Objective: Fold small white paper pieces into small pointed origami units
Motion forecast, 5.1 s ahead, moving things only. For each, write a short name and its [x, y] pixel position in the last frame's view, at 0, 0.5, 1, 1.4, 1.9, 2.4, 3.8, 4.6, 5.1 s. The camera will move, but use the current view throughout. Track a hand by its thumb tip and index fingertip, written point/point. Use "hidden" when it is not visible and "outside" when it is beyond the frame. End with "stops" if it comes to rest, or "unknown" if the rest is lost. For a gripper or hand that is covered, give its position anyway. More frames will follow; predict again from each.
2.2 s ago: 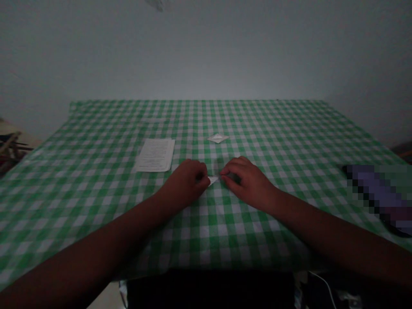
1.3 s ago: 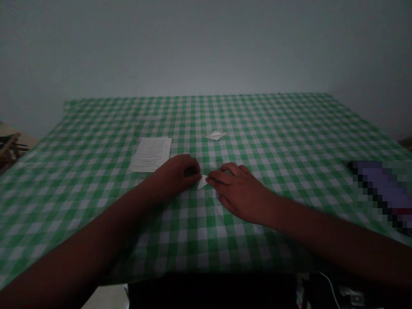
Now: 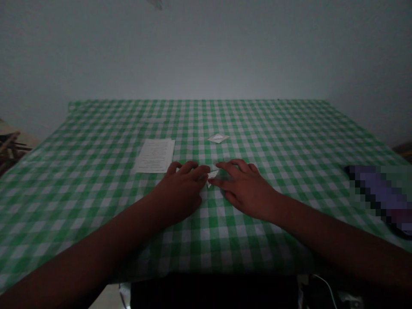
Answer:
small folded white printed paper: [210, 177] [211, 177] [210, 178] [211, 176] [211, 176] [215, 177] [218, 178] [217, 181] [218, 185]
left hand: [195, 193]/[208, 184] [193, 189]/[207, 184] [193, 189]/[209, 183] [192, 190]/[209, 184] [191, 189]/[209, 183] [211, 182]/[211, 178] [215, 181]/[213, 176] [215, 181]/[214, 178] [218, 184]/[217, 182]
right hand: [225, 190]/[210, 182] [227, 185]/[211, 180] [229, 177]/[216, 173] [230, 176]/[218, 170] [230, 173]/[218, 167] [221, 178]/[221, 177] [226, 178]/[225, 178] [225, 182]/[221, 181] [222, 182]/[225, 189]

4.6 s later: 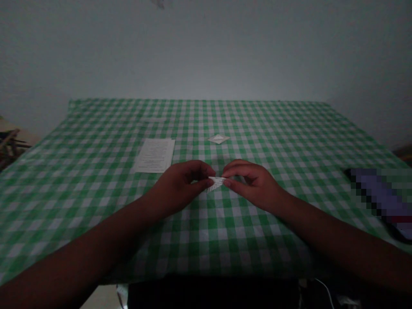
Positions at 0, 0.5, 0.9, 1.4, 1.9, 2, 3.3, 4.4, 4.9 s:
left hand: [214, 182]/[214, 179] [217, 185]/[216, 182] [218, 183]/[216, 186] [211, 183]/[213, 186] [213, 184]/[213, 187] [213, 184]/[214, 187] [206, 179]/[209, 179] [210, 183]/[211, 184] [210, 182]/[210, 183]
right hand: [224, 183]/[220, 181] [221, 183]/[224, 189] [220, 183]/[223, 190] [223, 189]/[219, 187] [223, 184]/[222, 187] [223, 183]/[223, 187] [220, 187]/[211, 177] [215, 182]/[212, 173] [221, 195]/[212, 175]

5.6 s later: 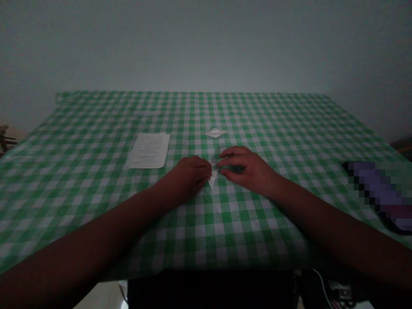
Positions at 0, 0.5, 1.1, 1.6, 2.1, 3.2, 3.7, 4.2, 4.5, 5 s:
left hand: [208, 178]/[212, 181] [207, 178]/[215, 183] [208, 175]/[210, 177] [212, 178]/[211, 174] [210, 181]/[220, 180] [211, 178]/[215, 172] [213, 177]/[213, 174] stops
right hand: [221, 174]/[215, 168] [219, 179]/[219, 176] [221, 183]/[211, 176] [228, 168]/[219, 164] [227, 175]/[229, 180] [222, 180]/[211, 170] [221, 183]/[212, 173] [221, 182]/[211, 172] [224, 182]/[215, 172] [225, 178]/[220, 169]

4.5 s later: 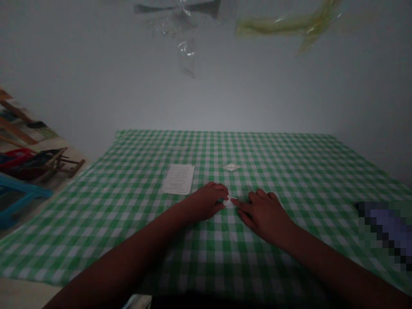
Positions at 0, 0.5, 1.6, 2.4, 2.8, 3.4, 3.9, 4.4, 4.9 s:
small folded white printed paper: [229, 202] [232, 199] [230, 199] [234, 194] [235, 198] [237, 201] [237, 203] [238, 202] [231, 194]
left hand: [223, 205]/[230, 202] [230, 206]/[230, 203] [227, 212]/[231, 201] [233, 200]/[232, 192] [235, 205]/[234, 197] [237, 207]/[237, 197] [236, 205]/[237, 195] [237, 205]/[239, 198] [233, 198]/[231, 188]

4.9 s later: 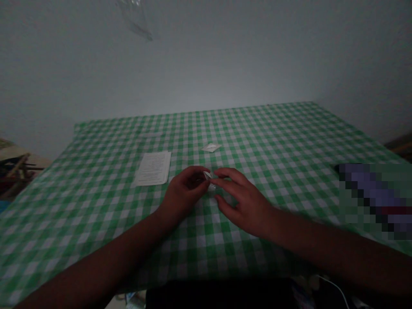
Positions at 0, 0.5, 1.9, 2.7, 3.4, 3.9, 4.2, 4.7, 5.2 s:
small folded white printed paper: [209, 178] [213, 183] [216, 191] [216, 191] [216, 191] [215, 193] [218, 194] [216, 192] [220, 201]
left hand: [211, 182]/[209, 172] [213, 186]/[213, 178] [208, 197]/[212, 184] [215, 200]/[216, 185] [214, 194]/[213, 189] [214, 194]/[215, 195] [218, 199]/[216, 194] [213, 193]/[215, 195] [218, 200]/[220, 202]
right hand: [219, 198]/[208, 181] [218, 197]/[214, 187] [220, 198]/[216, 183] [220, 197]/[214, 185] [218, 192]/[216, 193] [217, 194]/[215, 193] [219, 191]/[218, 195] [217, 193]/[215, 192] [218, 194]/[222, 200]

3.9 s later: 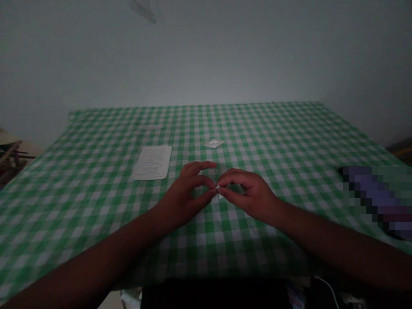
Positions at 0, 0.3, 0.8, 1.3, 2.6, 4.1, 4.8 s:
small folded white printed paper: [218, 191] [220, 191] [218, 189] [222, 198] [217, 195] [211, 192] [213, 191]
left hand: [216, 192]/[217, 192] [219, 197]/[218, 192] [215, 191]/[216, 193] [220, 198]/[222, 199] [210, 190]/[211, 193] [206, 194]/[207, 193] [209, 189]/[207, 192]
right hand: [219, 191]/[217, 191] [221, 188]/[220, 192] [219, 191]/[217, 190] [220, 191]/[224, 198] [222, 190]/[221, 194] [216, 197]/[215, 197] [216, 190]/[216, 193]

